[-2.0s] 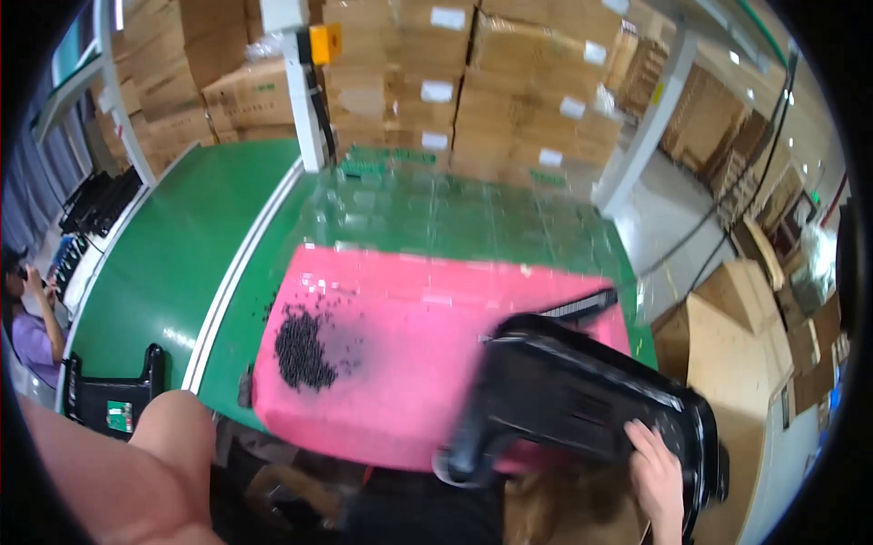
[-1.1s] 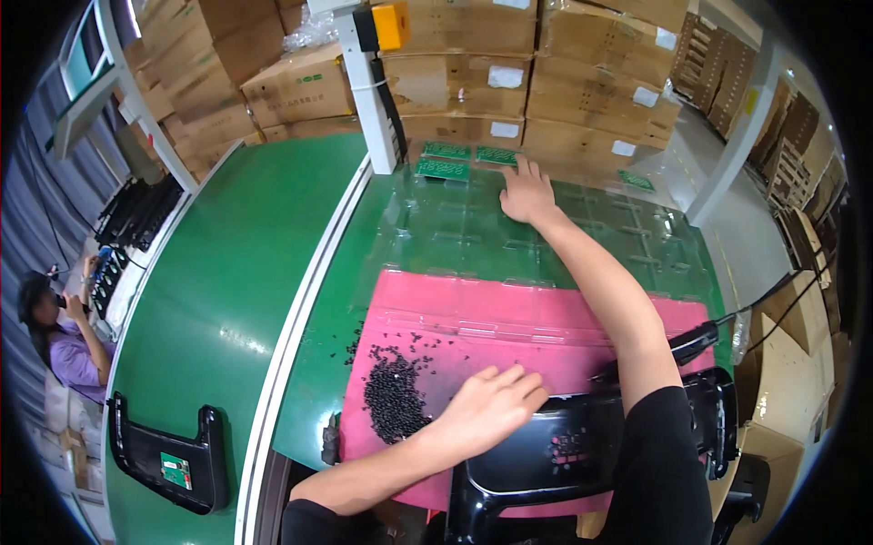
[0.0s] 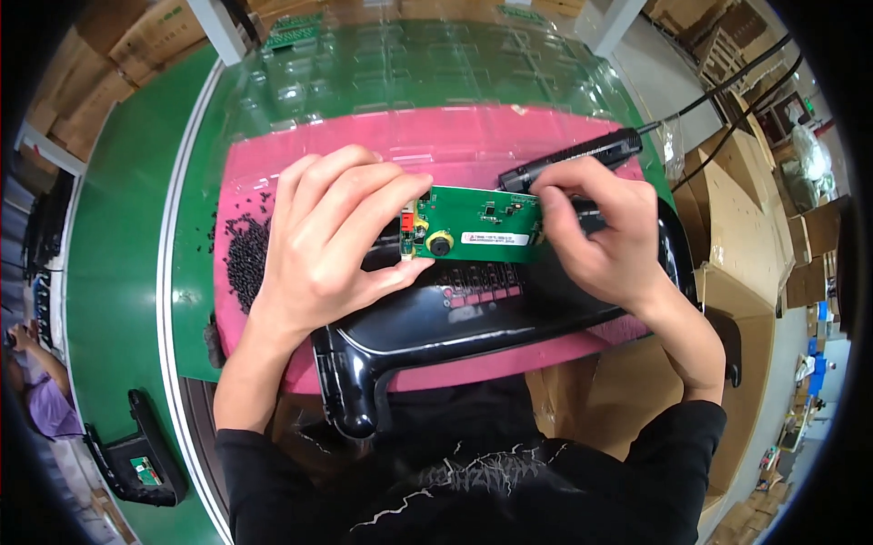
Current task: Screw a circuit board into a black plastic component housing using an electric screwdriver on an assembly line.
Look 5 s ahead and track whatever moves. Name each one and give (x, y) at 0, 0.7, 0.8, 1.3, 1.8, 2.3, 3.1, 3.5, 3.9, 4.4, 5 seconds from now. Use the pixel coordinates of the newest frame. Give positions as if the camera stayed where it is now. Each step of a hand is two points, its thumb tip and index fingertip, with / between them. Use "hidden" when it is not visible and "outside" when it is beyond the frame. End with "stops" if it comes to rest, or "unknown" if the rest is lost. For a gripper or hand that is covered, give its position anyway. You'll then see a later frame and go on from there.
green circuit board: (473, 225) (482, 295) (477, 290) (477, 278) (478, 276) (478, 281) (476, 275) (472, 275) (466, 285) stops
black electric screwdriver: (573, 158) (573, 158) (573, 158) (573, 158) (573, 158) (573, 158) (573, 158) (573, 158) (573, 158) (566, 130) (577, 174)
left hand: (409, 254)/(409, 177) (433, 334)/(437, 267) (427, 329)/(430, 265) (426, 328)/(429, 259) (430, 327)/(431, 257) (425, 332)/(426, 270) (424, 328)/(427, 259) (421, 328)/(426, 259) (364, 228)/(351, 205) (271, 223)/(274, 205) (403, 247)/(411, 228)
right hand: (542, 193)/(540, 183) (533, 321)/(537, 262) (526, 315)/(530, 255) (525, 311)/(524, 249) (525, 310)/(526, 247) (524, 315)/(525, 253) (521, 310)/(525, 250) (519, 312)/(523, 246) (620, 216)/(638, 169) (603, 89)/(621, 77) (658, 119)/(594, 91)

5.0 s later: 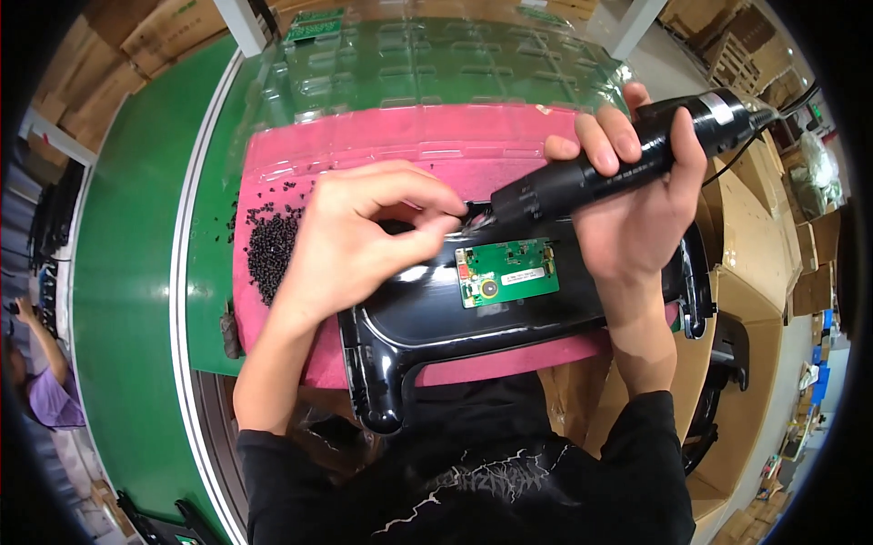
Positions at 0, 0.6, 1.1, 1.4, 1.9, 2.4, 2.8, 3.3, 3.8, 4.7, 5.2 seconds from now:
black electric screwdriver: (617, 161) (648, 229) (641, 215) (651, 213) (662, 198) (650, 170) (652, 211) (619, 265) (605, 236) (577, 194) (611, 247)
small black screws: (467, 214) (495, 252) (483, 257) (482, 262) hidden hidden hidden (493, 278) hidden hidden (490, 283)
left hand: (443, 228)/(452, 209) (481, 261)/(491, 226) (477, 268)/(489, 231) (469, 267)/(477, 249) (478, 294)/(473, 277) (470, 295)/(472, 278) (473, 289)/(472, 278) (482, 285)/(488, 271) (458, 256)/(443, 249) (459, 267)/(451, 254) (477, 288)/(467, 271)
right hand: (687, 114)/(632, 85) (779, 257)/(725, 170) (749, 299)/(699, 185) (753, 269)/(680, 158) (664, 203)/(621, 159) (603, 162)/(583, 155) (669, 212)/(619, 156) (757, 354)/(728, 233) (738, 288)/(649, 157) (604, 217)/(525, 146) (730, 296)/(652, 187)

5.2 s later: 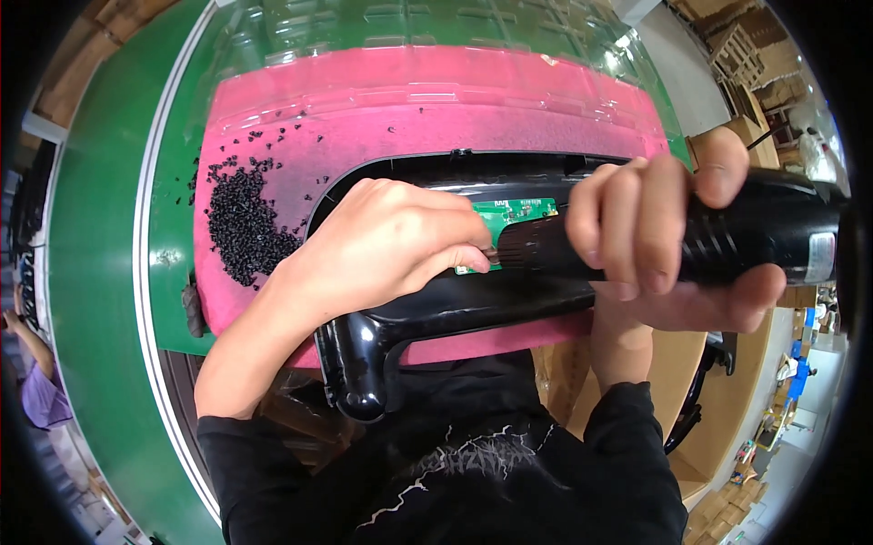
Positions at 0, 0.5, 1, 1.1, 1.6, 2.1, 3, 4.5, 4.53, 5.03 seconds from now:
black plastic housing: (507, 272) (507, 272) (507, 272) (507, 272) (507, 272) (507, 272) (567, 220) (80, 309) stops
green circuit board: (502, 225) (502, 225) (502, 225) (502, 225) (502, 225) (502, 225) (471, 236) (83, 315) stops
black electric screwdriver: (675, 234) (649, 232) (666, 250) (676, 259) (716, 231) (696, 214) (610, 119) stops
left hand: (474, 258)/(462, 236) (460, 202)/(433, 206) (466, 262)/(456, 235) (478, 265)/(467, 237) (452, 286)/(475, 208) (452, 277)/(479, 200) (298, 194)/(308, 172) (397, 199)/(404, 132) (406, 196)/(418, 130) (384, 130)/(402, 105)
right hand: (782, 311)/(722, 166) (662, 320)/(567, 188) (767, 361)/(690, 172) (789, 378)/(750, 199) (771, 264)/(708, 168) (705, 228)/(647, 159) (812, 243)/(819, 224) (761, 307)/(764, 312) (760, 308)/(763, 314) (787, 313)/(784, 311)

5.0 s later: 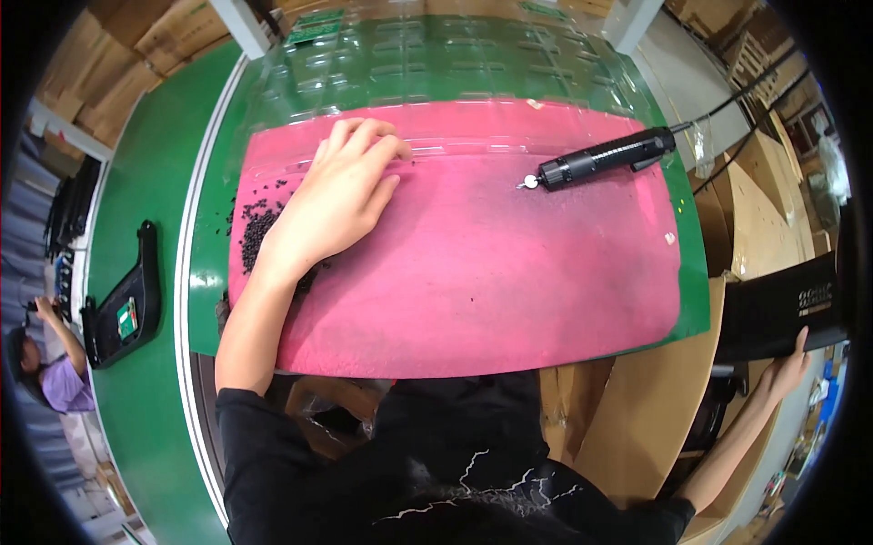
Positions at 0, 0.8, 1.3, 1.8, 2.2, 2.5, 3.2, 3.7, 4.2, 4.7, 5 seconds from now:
black plastic housing: (791, 308) (533, 278) (511, 282) (508, 278) (495, 262) stops
green circuit board: (543, 11) (543, 11) (543, 11) (535, 0) (478, 91) (474, 213) (481, 276) (485, 250) (480, 253) (483, 252) (470, 247)
left hand: (387, 180)/(402, 158) (416, 212)/(421, 170) (410, 232)/(410, 194) (409, 232)/(423, 203) (407, 212)/(395, 137) (422, 254)/(442, 185) (429, 308)/(453, 243) (432, 292)/(448, 226) (426, 295)/(444, 227) (440, 287)/(451, 223) (441, 259)/(442, 204)
right hand: (808, 332)/(805, 330) (581, 338)/(584, 321) (565, 43)/(560, 27) (560, 32)/(551, 15) (512, 98)/(496, 84) (513, 216)/(509, 179) (531, 320)/(529, 243) (533, 276)/(528, 218) (529, 278)/(523, 219) (537, 277)/(527, 219) (551, 266)/(544, 194)

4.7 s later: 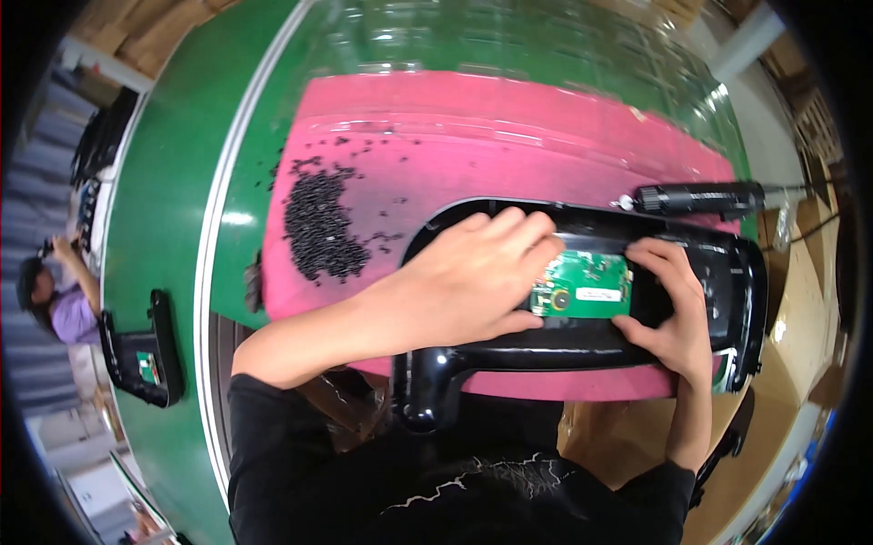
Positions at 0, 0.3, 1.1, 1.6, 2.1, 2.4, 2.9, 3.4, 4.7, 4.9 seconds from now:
black electric screwdriver: (698, 199) (698, 199) (722, 181) (753, 184) (720, 240) (772, 266) (759, 303) (775, 308) (770, 390) (749, 389)
small black screws: hidden hidden (372, 162) (373, 147) (538, 226) hidden hidden hidden hidden (659, 331)
left hand: (527, 318)/(559, 248) (541, 289)/(559, 225) (364, 168)/(371, 153) (366, 152)/(371, 139) (523, 236)/(535, 214) (527, 210)/(527, 213) (532, 275)/(534, 260) (530, 270)/(530, 256) (566, 294)/(575, 278) (570, 317)/(581, 302)
right hand: (624, 321)/(635, 259) (640, 312)/(655, 234) (762, 158)/(782, 134) (807, 173)/(772, 105) (837, 248)/(793, 150) (794, 260)/(759, 183) (770, 284)/(746, 247) (779, 272)/(771, 246) (782, 416)/(787, 365) (795, 454)/(812, 394)

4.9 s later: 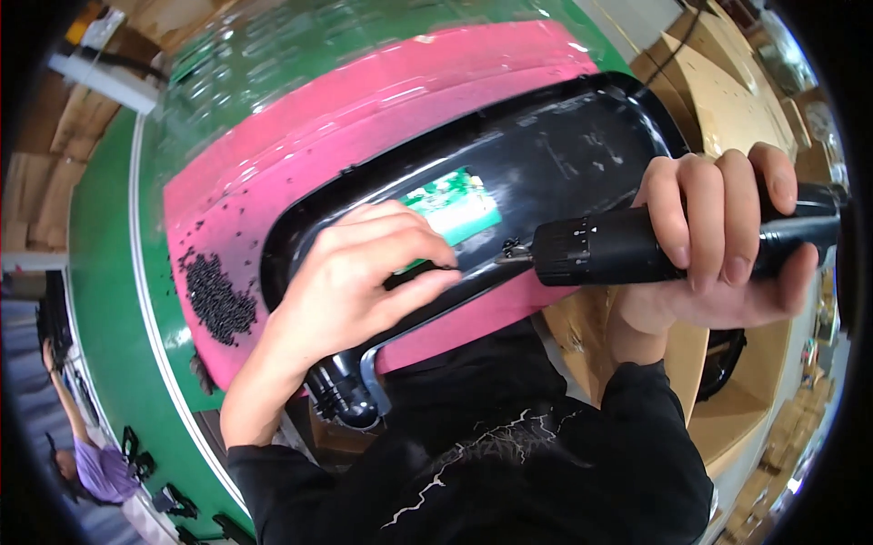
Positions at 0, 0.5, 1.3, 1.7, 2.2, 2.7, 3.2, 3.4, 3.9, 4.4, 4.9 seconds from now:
black electric screwdriver: (682, 238) (596, 245) (570, 81) (562, 69) (544, 60) (548, 179) (500, 214) (428, 156) (396, 110) (373, 97) (438, 143)
small black screws: (511, 248) (406, 259) hidden hidden hidden (388, 227) (366, 240) (305, 239) hidden hidden hidden
left hand: (444, 276)/(440, 259) (423, 279)/(414, 261) (375, 215)/(364, 214) (407, 258)/(391, 241) (406, 260)/(389, 254) (400, 236)/(401, 229) (401, 237)/(394, 219) (368, 210)/(357, 206) (362, 222)/(346, 226) (374, 221)/(358, 225) (385, 235)/(374, 225)
right hand: (803, 282)/(783, 195) (781, 353)/(767, 195) (604, 54)/(507, 13) (545, 57)/(487, 35) (454, 77)/(462, 55) (791, 210)/(646, 9) (760, 337)/(610, 49) (598, 213)/(402, 76) (358, 145)/(330, 111) (293, 170)/(301, 154) (448, 112)/(351, 84)

